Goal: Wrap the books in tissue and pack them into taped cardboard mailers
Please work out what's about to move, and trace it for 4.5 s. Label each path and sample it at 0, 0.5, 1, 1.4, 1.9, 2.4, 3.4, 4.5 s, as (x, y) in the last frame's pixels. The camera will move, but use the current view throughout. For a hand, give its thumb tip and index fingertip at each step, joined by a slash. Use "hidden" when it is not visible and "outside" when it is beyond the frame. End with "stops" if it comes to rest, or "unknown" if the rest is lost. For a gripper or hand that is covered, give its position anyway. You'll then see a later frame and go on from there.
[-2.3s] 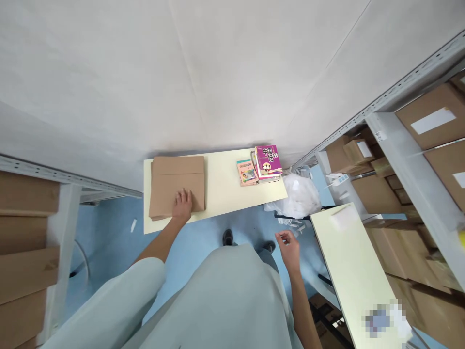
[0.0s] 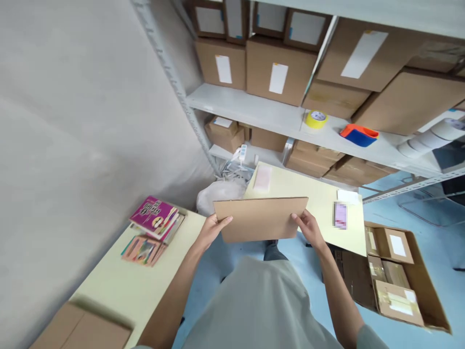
flat brown cardboard mailer: (260, 219) (311, 191) (308, 189) (309, 190) (313, 189) (312, 198) (307, 193) (312, 192)
left hand: (233, 218)/(233, 214) (292, 184)/(286, 174) (293, 171)/(288, 178) (289, 179)/(282, 178) (296, 177)/(287, 179) (315, 185)/(310, 187) (315, 180)/(313, 182) (304, 185)/(296, 186)
right hand: (293, 215)/(289, 210) (333, 196)/(335, 191) unknown

